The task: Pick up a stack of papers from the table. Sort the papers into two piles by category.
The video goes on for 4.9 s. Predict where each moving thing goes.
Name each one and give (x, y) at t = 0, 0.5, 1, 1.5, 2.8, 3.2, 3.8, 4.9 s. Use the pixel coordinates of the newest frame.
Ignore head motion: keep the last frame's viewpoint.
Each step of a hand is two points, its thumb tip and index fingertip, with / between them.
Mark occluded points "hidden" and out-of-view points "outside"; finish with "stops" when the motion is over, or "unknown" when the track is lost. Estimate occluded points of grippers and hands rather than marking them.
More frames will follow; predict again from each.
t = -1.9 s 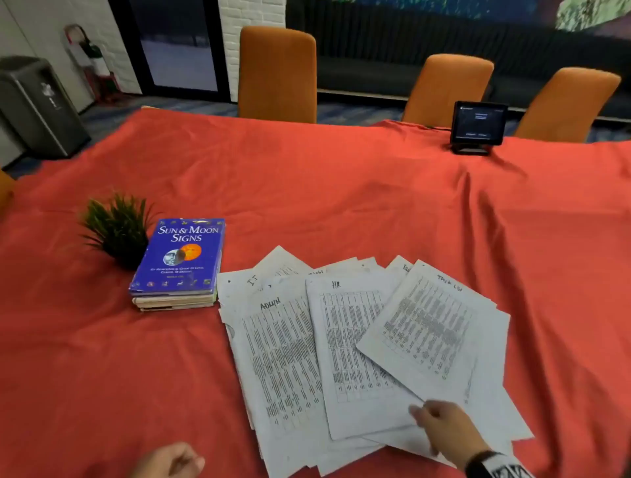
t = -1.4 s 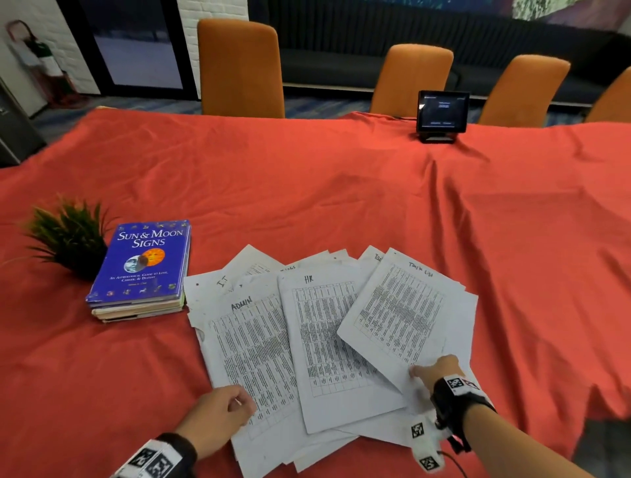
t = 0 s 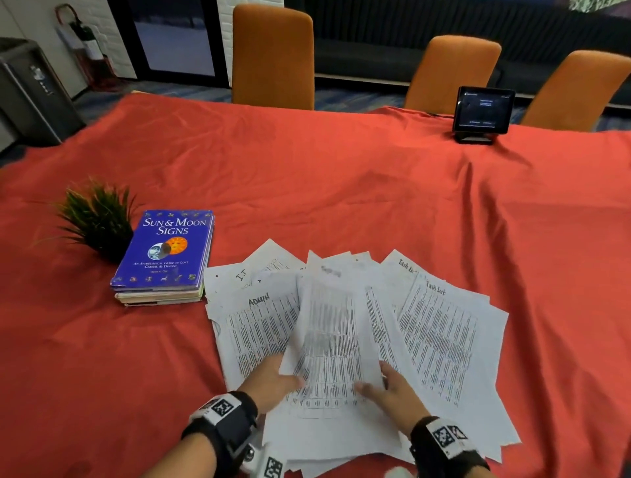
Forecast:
paper bundle headed Task List in marker: (330, 355) (364, 336) (338, 340) (327, 355) (267, 264) (264, 296) (272, 296) (91, 431)
left hand: (310, 380)/(301, 370) (314, 374)/(303, 353) (296, 383)/(304, 363) (222, 356)/(223, 342) (214, 283)/(215, 260) (200, 286)/(199, 265) (213, 303)/(211, 276) (13, 453)/(29, 441)
right hand: (355, 387)/(358, 375) (399, 363)/(404, 350) (370, 351)/(371, 341) (358, 362)/(361, 357) (321, 257)/(314, 238) (326, 281)/(321, 254) (329, 300)/(319, 283) (293, 352)/(291, 339)

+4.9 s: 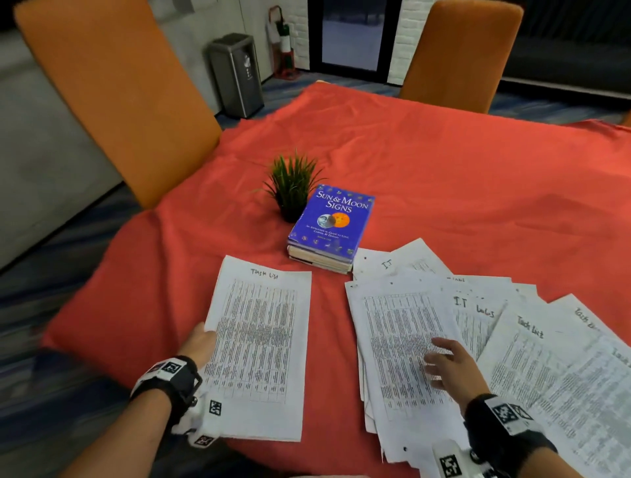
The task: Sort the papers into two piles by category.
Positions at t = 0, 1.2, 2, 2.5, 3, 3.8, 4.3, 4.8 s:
hole-punched printed sheet: (406, 357) (400, 359) (423, 355) (421, 365) (422, 370) (404, 366) hidden hidden
printed sheet headed Task list: (592, 414) (592, 414) (592, 414) (618, 430) (625, 440) (506, 364) (392, 370) (388, 367)
papers headed Task list: (523, 370) (523, 370) (523, 370) (523, 370) (523, 370) (523, 370) (523, 370) (555, 415)
left hand: (212, 334)/(219, 330) (349, 342)/(358, 337) (376, 336)/(380, 324) (373, 328)/(376, 318) (376, 335)/(380, 324) (359, 349)/(368, 343) (372, 346)/(364, 335) (360, 352)/(354, 338)
right hand: (432, 356)/(430, 343) (442, 376)/(438, 370) (456, 367)/(453, 367) (598, 415)/outside outside (551, 373)/(538, 361) (455, 373)/(447, 355) (558, 410)/(630, 449)

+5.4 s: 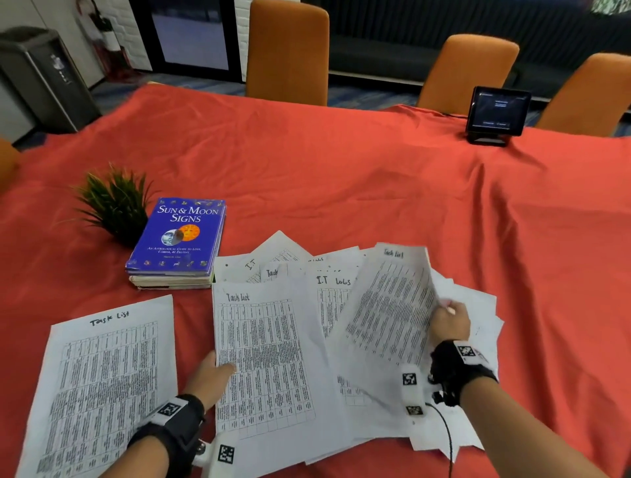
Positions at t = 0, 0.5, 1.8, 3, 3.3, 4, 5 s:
papers headed Task list: (386, 320) (333, 318) (255, 282) (99, 398) (103, 404) (104, 398) (104, 398)
paper bundle headed I.T Logs: (333, 307) (333, 307) (333, 307) (333, 307) (333, 307) (333, 307) (355, 333)
left hand: (235, 364)/(233, 354) (230, 350)/(229, 349) (207, 277)/(207, 258) (29, 417)/(42, 406) (26, 426)/(37, 417) (137, 362)/(142, 353) (297, 354)/(296, 341)
right hand: (442, 309)/(439, 304) (375, 298)/(373, 293) (326, 275)/(323, 267) (270, 333)/(266, 320) (288, 352)/(284, 340) (337, 342)/(348, 326) (407, 340)/(405, 339)

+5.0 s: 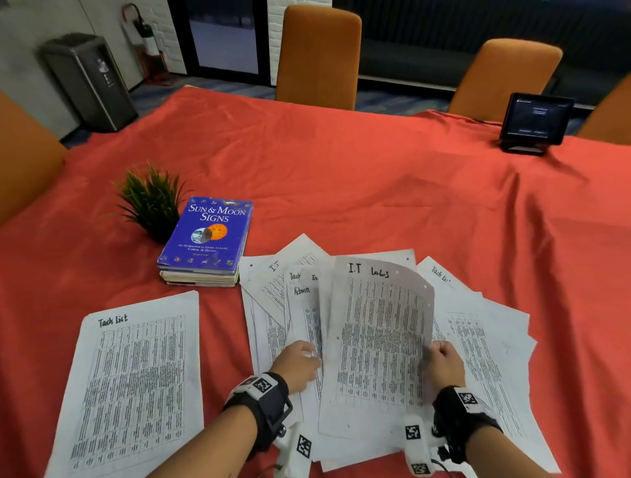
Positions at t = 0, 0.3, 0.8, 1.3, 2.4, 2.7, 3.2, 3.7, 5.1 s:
paper bundle headed I.T Logs: (380, 343) (363, 349) (354, 357) (336, 351) (304, 326) (310, 370) (319, 350) (335, 261) (256, 287)
left hand: (317, 360)/(316, 346) (316, 350)/(323, 341) (308, 349)/(316, 329) (291, 348)/(295, 344) (277, 353)/(271, 355) (280, 348)/(301, 340) (283, 330)/(282, 320) (274, 270)/(257, 244) (191, 310)/(197, 302)
right hand: (431, 354)/(429, 353) (408, 351)/(406, 349) (392, 348)/(390, 348) (376, 345)/(387, 313) (380, 339)/(390, 331) (374, 341)/(370, 342) (367, 316)/(349, 326) (386, 276)/(386, 265) (309, 293)/(298, 288)

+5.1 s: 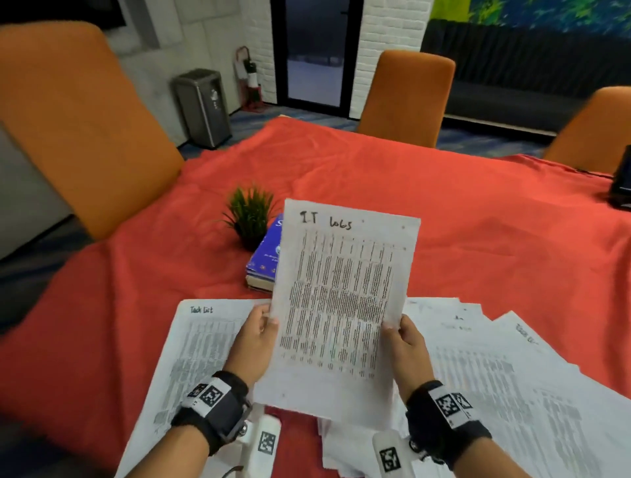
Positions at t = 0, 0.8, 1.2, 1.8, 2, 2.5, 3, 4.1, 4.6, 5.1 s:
paper bundle headed I.T Logs: (337, 307) (204, 381) (206, 373) stops
printed sheet headed Task list: hidden (385, 375) (385, 375) (385, 375) (385, 375) (372, 377) hidden hidden hidden hidden
paper bundle headed Task List in pencil: (478, 389) (478, 389) (478, 389) (478, 389) (479, 412) (463, 385) (388, 391) (378, 394) (380, 348) (398, 317)
left hand: (275, 317)/(281, 311) (137, 404)/(148, 401) (154, 403)/(143, 377) (347, 391)/(342, 378) (353, 396)/(349, 384) (318, 386)/(326, 375) (346, 387)/(342, 395) (324, 411)/(342, 396) (341, 342)/(342, 325) (345, 311)/(339, 288)
right hand: (385, 324)/(376, 317) (353, 368)/(350, 363) (358, 375)/(357, 368) (491, 419)/(524, 420) (504, 429)/(557, 435) (511, 409)/(506, 418) (430, 410)/(424, 407) (411, 390)/(416, 393) (419, 357)/(419, 360) (446, 327)/(450, 313)

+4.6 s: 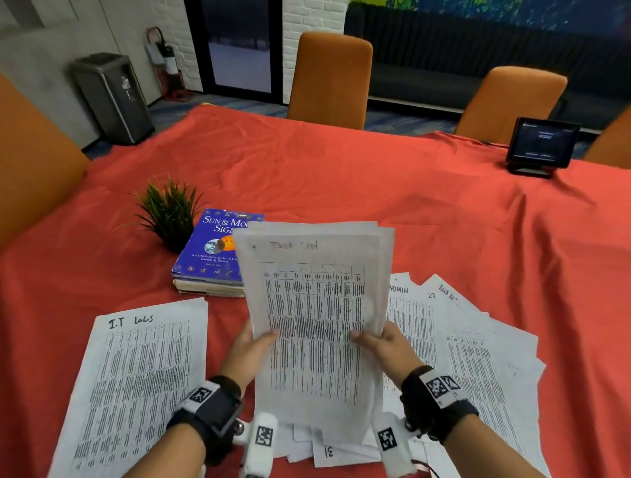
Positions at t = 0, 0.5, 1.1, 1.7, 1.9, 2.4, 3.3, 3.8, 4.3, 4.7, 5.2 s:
paper bundle headed Task List in pencil: (315, 330) (325, 297) (326, 288) (328, 302) (328, 296) (254, 310) (145, 398) (141, 390) stops
printed sheet headed Admin 27: (414, 330) (414, 330) (414, 330) (414, 330) (414, 330) (414, 330) (414, 330) (414, 330) (405, 358) (390, 352) (399, 357)
left hand: (277, 331)/(277, 314) (273, 300)/(266, 277) (267, 280)/(262, 256) (273, 300)/(266, 276) (273, 307)/(271, 289) (196, 310)/(206, 296) (87, 402)/(83, 391) (163, 372)/(165, 364) (292, 383)/(293, 384) (315, 380)/(318, 378) (342, 374)/(341, 353)
right hand: (351, 331)/(352, 334) (370, 299)/(373, 286) (386, 285)/(376, 272) (380, 303)/(372, 287) (375, 309)/(367, 294) (340, 305)/(337, 294) (353, 355)/(351, 342) (417, 376)/(436, 369) (432, 391)/(442, 391) (430, 390)/(421, 378) (433, 399)/(424, 388)

